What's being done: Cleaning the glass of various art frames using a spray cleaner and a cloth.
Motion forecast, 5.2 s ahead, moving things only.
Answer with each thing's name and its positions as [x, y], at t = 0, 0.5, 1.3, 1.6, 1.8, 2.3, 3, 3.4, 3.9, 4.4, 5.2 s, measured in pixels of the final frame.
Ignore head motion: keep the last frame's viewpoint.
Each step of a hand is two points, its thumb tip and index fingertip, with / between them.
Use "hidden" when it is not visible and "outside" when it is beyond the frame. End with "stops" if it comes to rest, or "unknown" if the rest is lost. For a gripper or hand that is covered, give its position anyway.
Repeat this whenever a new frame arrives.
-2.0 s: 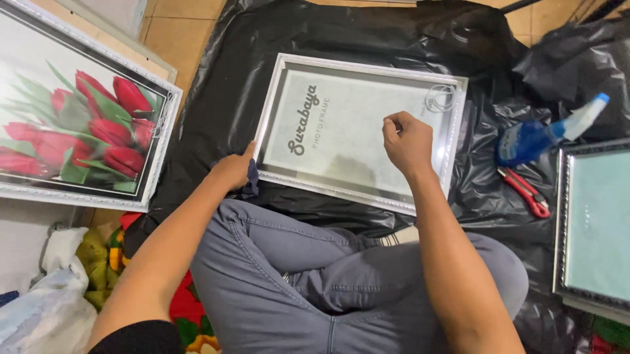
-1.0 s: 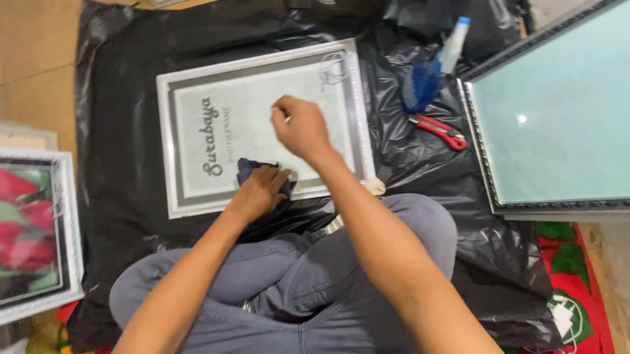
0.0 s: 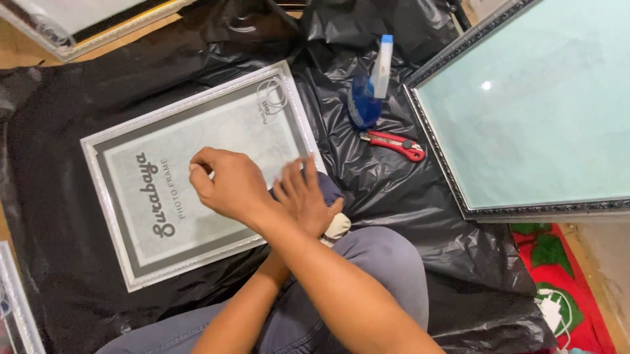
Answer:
dark blue cleaning cloth: [315, 192] [295, 151] [300, 126] [328, 182] [285, 204] [166, 254] [124, 187] [114, 147] [208, 113] [277, 108] [281, 213]
left hand: [339, 198]/[310, 154] [306, 137]/[269, 106] [314, 123]/[279, 88] [343, 207]/[330, 164] [309, 229]/[297, 196] [180, 262]/[146, 243] [118, 177]/[91, 180] [107, 132]/[88, 136] [222, 98]/[207, 89] [305, 104]/[284, 82] [248, 264]/[220, 225]
right hand: [199, 167]/[193, 167] [192, 161]/[184, 163] [212, 135]/[202, 132] [224, 140]/[217, 138] [229, 150]/[225, 149] [220, 168]/[224, 164] [206, 188]/[211, 185] [201, 185]/[207, 185] [190, 174]/[187, 179] [204, 145]/[196, 150] [250, 187]/[269, 160]

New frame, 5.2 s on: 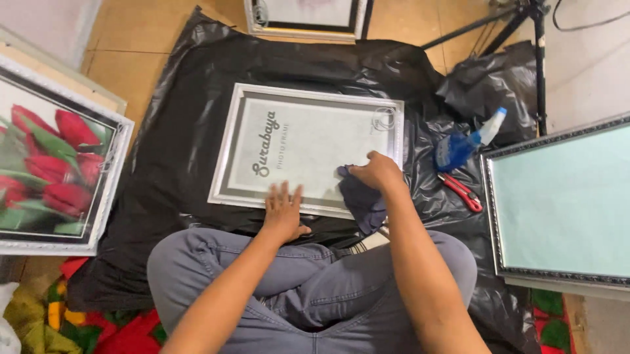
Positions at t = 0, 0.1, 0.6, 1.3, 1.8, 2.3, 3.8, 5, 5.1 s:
dark blue cleaning cloth: [362, 199] [363, 196] [364, 196] [347, 188] [347, 136] [340, 156] [316, 144] [296, 130] [298, 119]
left hand: [309, 229]/[305, 188] [307, 227]/[295, 186] [311, 217]/[303, 180] [231, 206]/[212, 160] [230, 206]/[209, 171] stops
right hand: [355, 167]/[372, 157] [357, 173]/[383, 161] [365, 160]/[399, 161] [343, 194]/[342, 172] [348, 133]/[344, 117] [333, 163]/[336, 140] [311, 145]/[311, 129] [293, 130]/[291, 114] [293, 121]/[292, 105]

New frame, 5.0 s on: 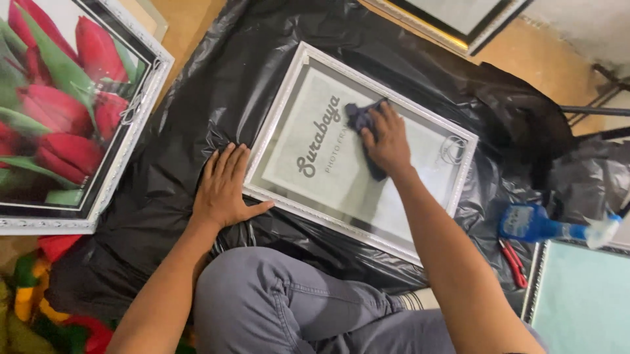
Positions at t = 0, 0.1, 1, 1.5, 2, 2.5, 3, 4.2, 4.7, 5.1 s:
dark blue cleaning cloth: [367, 133] [373, 119] [328, 205] [340, 166] [357, 96] [325, 181] [310, 213] [292, 179] [277, 193] [292, 126]
right hand: [363, 131]/[370, 110] [366, 119]/[374, 99] [323, 219]/[325, 197] [339, 165]/[342, 144] [353, 97]/[362, 77] [324, 189]/[325, 167] [314, 228]/[312, 202] [293, 195]/[287, 178] [280, 207]/[272, 192] [287, 125]/[281, 110]

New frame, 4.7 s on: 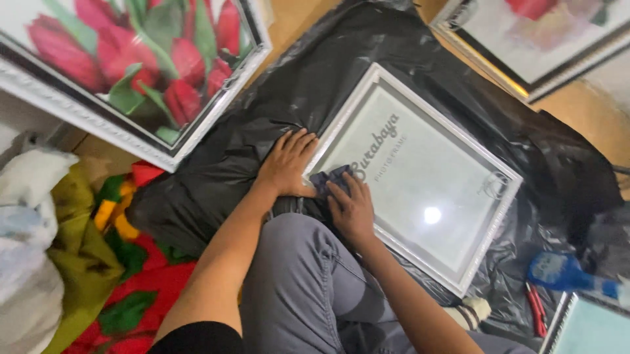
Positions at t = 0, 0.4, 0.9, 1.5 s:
dark blue cleaning cloth: [332, 185] [357, 133] [345, 137] [370, 110]
right hand: [330, 198]/[328, 182] [353, 132]/[352, 118] [335, 147]/[334, 131] [358, 111]/[358, 101]

